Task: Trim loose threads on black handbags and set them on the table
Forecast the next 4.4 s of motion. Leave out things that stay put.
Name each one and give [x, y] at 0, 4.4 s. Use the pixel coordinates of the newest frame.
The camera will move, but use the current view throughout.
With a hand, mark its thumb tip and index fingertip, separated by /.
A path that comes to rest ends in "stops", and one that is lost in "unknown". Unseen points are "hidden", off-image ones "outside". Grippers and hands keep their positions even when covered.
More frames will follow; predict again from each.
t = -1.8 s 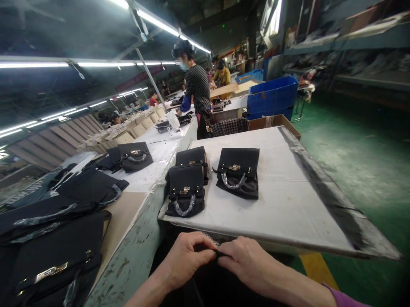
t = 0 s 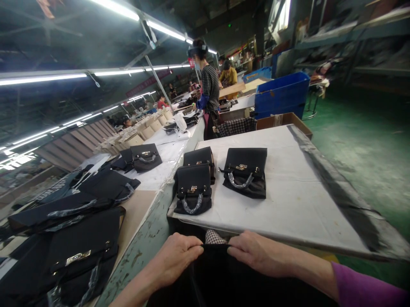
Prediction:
right hand: [229, 250]/[240, 266] [361, 226]/[368, 218]

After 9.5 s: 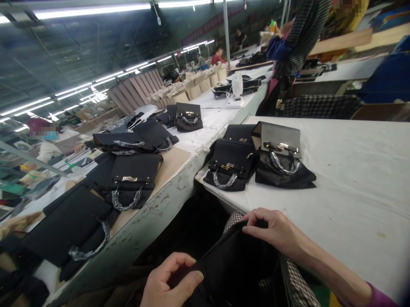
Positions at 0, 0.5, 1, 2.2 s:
left hand: [201, 271]/[197, 272] [200, 274]/[195, 271] [191, 274]/[196, 272] [196, 286]/[196, 279]
right hand: [243, 226]/[250, 230] [245, 227]/[253, 232] [247, 228]/[255, 234] [214, 272]/[209, 269]

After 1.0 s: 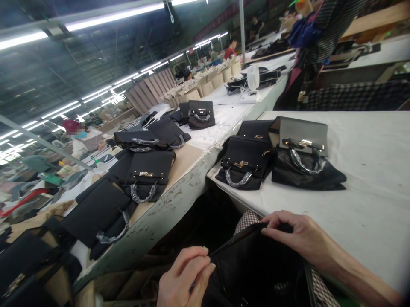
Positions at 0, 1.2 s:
left hand: [206, 267]/[210, 265] [210, 279]/[210, 273]
right hand: [263, 227]/[272, 235] [228, 267]/[223, 264]

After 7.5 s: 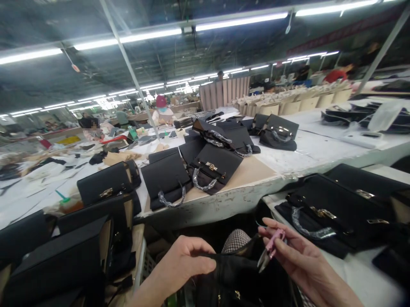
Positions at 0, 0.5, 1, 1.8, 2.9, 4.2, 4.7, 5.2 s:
black handbag with gold clasp: [240, 277] [239, 288] [245, 284] [240, 266] [228, 271] [230, 274] stops
pink thread snips: [270, 248] [244, 246] [254, 259] hidden [222, 247] [223, 251] stops
left hand: [215, 267]/[217, 267] [227, 270]/[227, 272] [224, 268]/[224, 269] [218, 261]/[217, 263] [212, 264]/[214, 264] stops
right hand: [274, 238]/[266, 222] [249, 239]/[255, 244] [258, 258]/[259, 266] unknown

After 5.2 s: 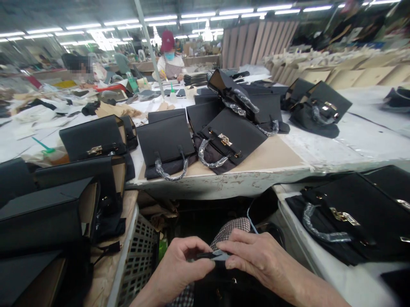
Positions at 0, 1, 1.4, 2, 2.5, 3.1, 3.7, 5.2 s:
black handbag with gold clasp: [231, 285] [232, 286] [232, 288] [231, 289] [231, 291] [231, 293] [231, 295] [245, 276]
left hand: [213, 264]/[215, 263] [214, 264]/[216, 266] [215, 267]/[218, 267] [214, 267]/[218, 266] [215, 268]/[219, 267] [216, 268]/[219, 267] [216, 269]/[218, 270] [222, 256]/[217, 254]
right hand: [227, 264]/[218, 256] [230, 263]/[219, 250] [231, 269]/[220, 254] [227, 266]/[217, 259] [227, 264]/[218, 261] [227, 269]/[219, 267] [228, 261]/[221, 266] outside

